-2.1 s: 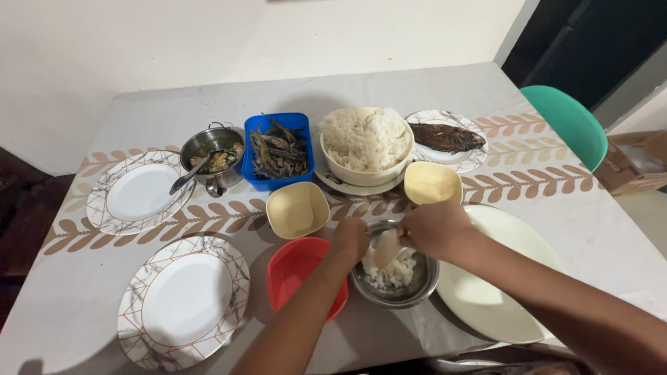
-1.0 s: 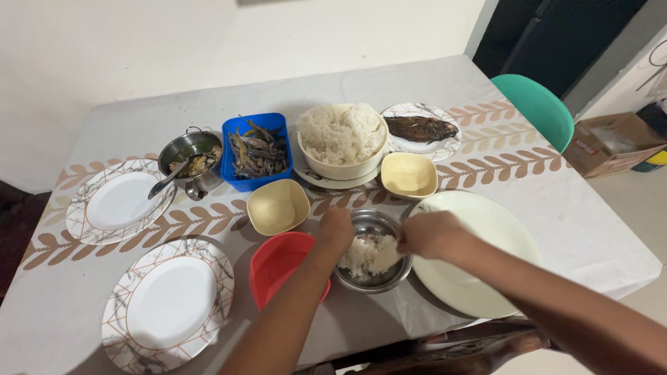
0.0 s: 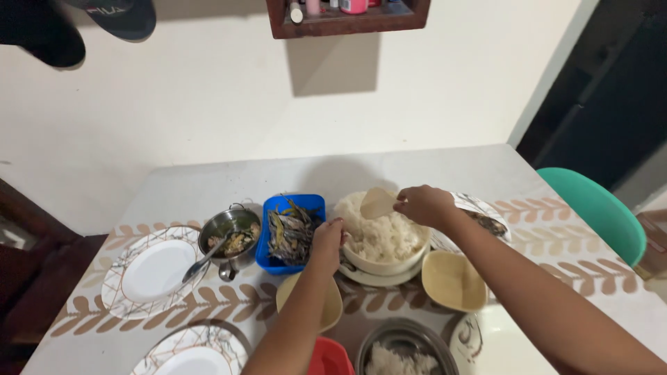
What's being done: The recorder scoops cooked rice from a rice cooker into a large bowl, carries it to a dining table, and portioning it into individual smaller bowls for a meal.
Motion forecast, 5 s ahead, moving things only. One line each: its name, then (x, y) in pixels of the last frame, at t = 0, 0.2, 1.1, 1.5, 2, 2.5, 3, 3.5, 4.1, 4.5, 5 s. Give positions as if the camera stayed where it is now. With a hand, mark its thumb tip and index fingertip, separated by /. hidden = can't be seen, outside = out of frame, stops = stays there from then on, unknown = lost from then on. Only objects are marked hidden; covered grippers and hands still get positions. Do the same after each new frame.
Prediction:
white plastic rice paddle: (380, 203) (366, 193) hidden hidden (361, 206) (386, 201) (402, 202) (390, 243) (334, 364) (319, 367) (319, 373)
clump of cooked rice: hidden hidden hidden hidden (365, 213) (369, 200) (377, 200) (360, 259) outside outside outside
left hand: (340, 222)/(345, 220) (338, 209)/(341, 212) (337, 230)/(329, 207) (333, 228)/(330, 209) (342, 226)/(338, 201) (357, 206)/(362, 181) (341, 194)/(344, 191) (316, 251)/(329, 255) (302, 347)/(303, 337) (295, 362)/(299, 357) outside/(305, 350)
right hand: (392, 210)/(399, 203) (378, 193)/(380, 189) (355, 200)/(357, 198) (344, 211)/(345, 209) (367, 212)/(368, 208) (384, 206)/(388, 203) (399, 205)/(404, 203) (388, 243)/(393, 238) (342, 373)/(345, 366) outside/(344, 367) outside

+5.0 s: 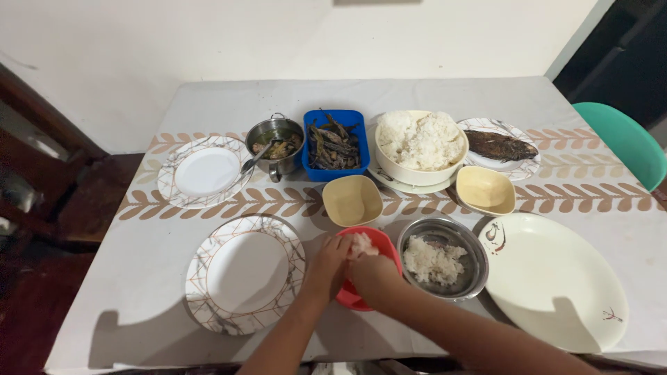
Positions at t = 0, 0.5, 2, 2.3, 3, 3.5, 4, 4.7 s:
white plastic rice paddle: (366, 251) (364, 258) (367, 272) (364, 279) (354, 270) (354, 243) (357, 244) (366, 258)
left hand: (345, 258)/(351, 237) (343, 257)/(352, 240) (343, 242)/(351, 238) (342, 243)/(352, 236) (343, 242)/(351, 236) (346, 238)/(349, 227) (340, 242)/(346, 232) (345, 245)/(356, 230)
right hand: (367, 269)/(367, 267) (390, 266)/(384, 267) (396, 267)/(380, 267) (389, 283)/(383, 287) (380, 268)/(383, 268) (365, 238)/(365, 235) (370, 239)/(377, 237) (377, 257)/(374, 254)

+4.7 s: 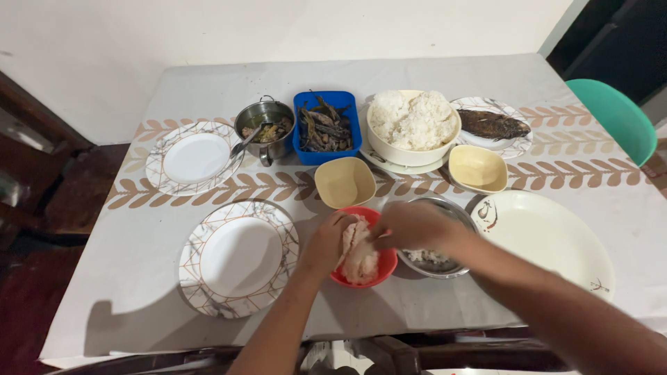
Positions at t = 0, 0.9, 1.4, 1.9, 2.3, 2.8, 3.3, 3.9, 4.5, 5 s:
white plastic rice paddle: (366, 248) (442, 171) (404, 85) (393, 93) (397, 96) (403, 100) (408, 103) (424, 114) (424, 114) (453, 156)
clump of cooked rice: hidden hidden hidden hidden hidden hidden (404, 68) (419, 78) (415, 79) (446, 118)
left hand: (344, 236)/(355, 220) (380, 160)/(383, 155) (370, 110)/(367, 108) (376, 124)/(365, 101) (369, 121)/(361, 97) (379, 120)/(370, 103) (396, 106)/(393, 84) (400, 111)/(390, 93) (385, 119)/(376, 106) (386, 134)/(382, 130)
right hand: (377, 247)/(375, 244) (464, 179)/(452, 172) (416, 86)/(414, 85) (407, 87)/(407, 89) (390, 95)/(389, 96) (394, 106)/(393, 106) (417, 106)/(411, 105) (426, 118)/(421, 122) (426, 115)/(420, 118) (457, 145)/(456, 151)

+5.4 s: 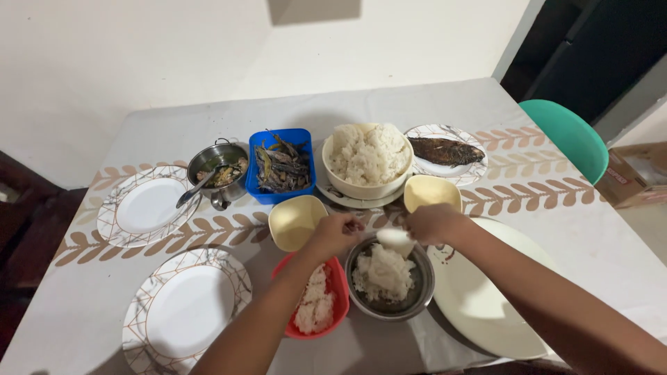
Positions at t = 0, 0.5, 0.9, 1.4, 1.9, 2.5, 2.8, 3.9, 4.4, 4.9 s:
white plastic rice paddle: (397, 239) (381, 271) (389, 268) (390, 263) (391, 258) (380, 266) (396, 278) (386, 245) (393, 243) (387, 259)
left hand: (361, 233)/(360, 224) (365, 275)/(368, 254) (363, 268)/(371, 250) (370, 256)/(373, 250) (370, 253)/(375, 243) (371, 253)/(374, 244) (371, 252)/(374, 245) (356, 252)/(358, 244) (371, 274)/(366, 241) (370, 281)/(371, 253)
right hand: (414, 248)/(408, 243) (407, 274)/(404, 273) (415, 272)/(408, 265) (405, 270)/(405, 270) (417, 263)/(408, 255) (403, 272)/(405, 273) (422, 283)/(407, 277) (404, 231)/(401, 232) (401, 235)/(403, 236) (395, 254)/(401, 253)

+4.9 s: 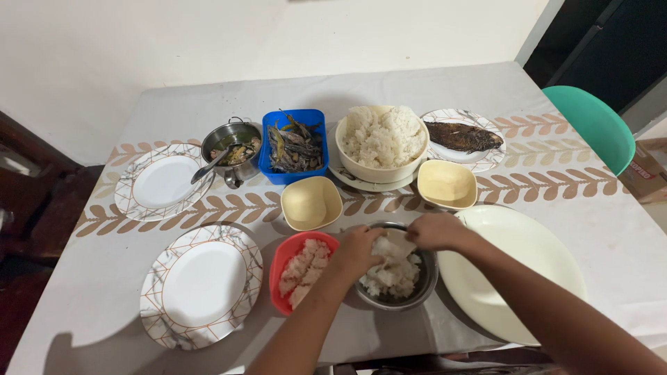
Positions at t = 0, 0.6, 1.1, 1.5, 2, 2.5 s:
white plastic rice paddle: (400, 243) (408, 229) (412, 228) (413, 164) (399, 127) (393, 117)
left hand: (383, 263)/(384, 235) (383, 246)/(385, 223) (390, 227)/(386, 209) (373, 194)/(369, 198) (360, 183)/(364, 182) (362, 201)/(365, 195)
right hand: (409, 238)/(414, 238) (416, 223)/(419, 224) (422, 224)/(426, 224) (422, 167)/(425, 176) (406, 136)/(409, 140) (412, 122)/(416, 117)

